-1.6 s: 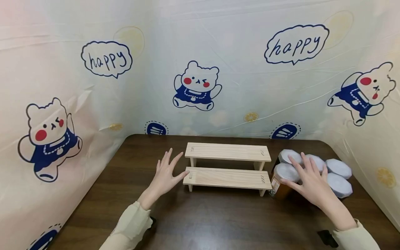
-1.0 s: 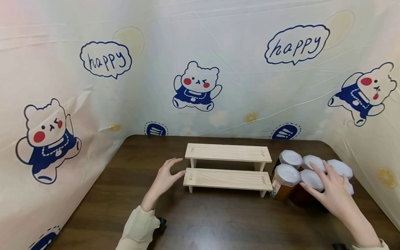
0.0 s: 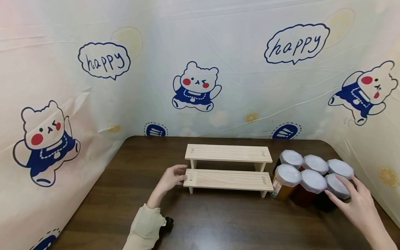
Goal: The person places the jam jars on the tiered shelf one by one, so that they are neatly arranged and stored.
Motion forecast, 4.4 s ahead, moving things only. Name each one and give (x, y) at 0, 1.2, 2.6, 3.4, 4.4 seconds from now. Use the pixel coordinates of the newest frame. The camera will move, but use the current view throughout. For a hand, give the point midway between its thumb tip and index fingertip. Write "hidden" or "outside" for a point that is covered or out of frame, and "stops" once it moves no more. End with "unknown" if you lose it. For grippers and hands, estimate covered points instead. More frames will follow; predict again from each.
dark jam jar with white lid: (332, 194) (332, 193) (345, 181) (336, 169) (277, 153)
right hand: (327, 184) (327, 186) (343, 169) (334, 160) (273, 145)

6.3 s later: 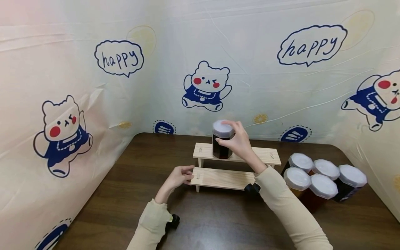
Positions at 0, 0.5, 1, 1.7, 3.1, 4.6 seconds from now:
dark jam jar with white lid: (223, 140) (217, 139) stops
right hand: (213, 131) (208, 130) (204, 131) (208, 132) (257, 155) (305, 177)

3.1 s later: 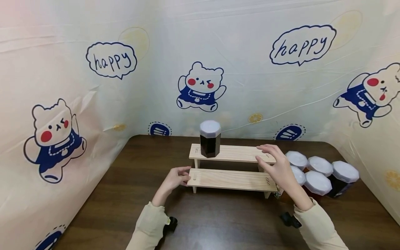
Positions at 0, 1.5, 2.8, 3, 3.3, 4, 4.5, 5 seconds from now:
red jam jar with white lid: (313, 190) (313, 190) (311, 191) (311, 190) (310, 191) (312, 191) (320, 187) (326, 182)
right hand: (252, 154) (300, 175) (309, 182) (309, 183) (307, 183) (308, 182) (317, 177) (322, 170)

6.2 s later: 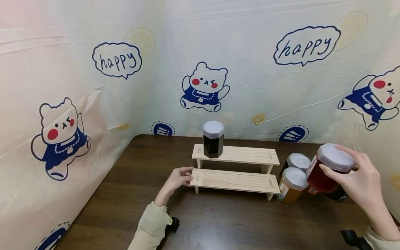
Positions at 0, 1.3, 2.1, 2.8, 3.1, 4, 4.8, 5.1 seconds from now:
red jam jar with white lid: (329, 169) (289, 155) (267, 148) (253, 144) (246, 142) (239, 141) stops
right hand: (325, 158) (284, 144) (262, 138) (246, 133) (239, 132) (232, 132) (247, 140) (251, 146)

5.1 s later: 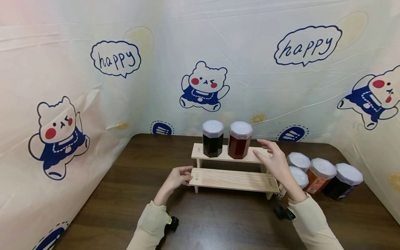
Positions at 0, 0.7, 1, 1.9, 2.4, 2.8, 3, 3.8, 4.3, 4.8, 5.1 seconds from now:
yellow jam jar with white lid: (292, 185) (292, 185) (292, 185) (292, 185) (290, 185) (290, 185) (291, 185) (291, 186) (296, 184) (294, 176) (289, 170)
right hand: (251, 146) (263, 159) (269, 163) (285, 176) (285, 180) (285, 180) (286, 180) (286, 179) (290, 175) (292, 167) (287, 162)

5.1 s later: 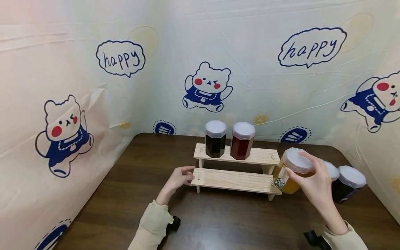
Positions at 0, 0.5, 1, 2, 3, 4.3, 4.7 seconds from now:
yellow jam jar with white lid: (292, 171) (287, 164) (281, 155) (269, 145) (266, 142) stops
right hand: (290, 163) (284, 155) (277, 146) (263, 136) (260, 133) (278, 141) (286, 147)

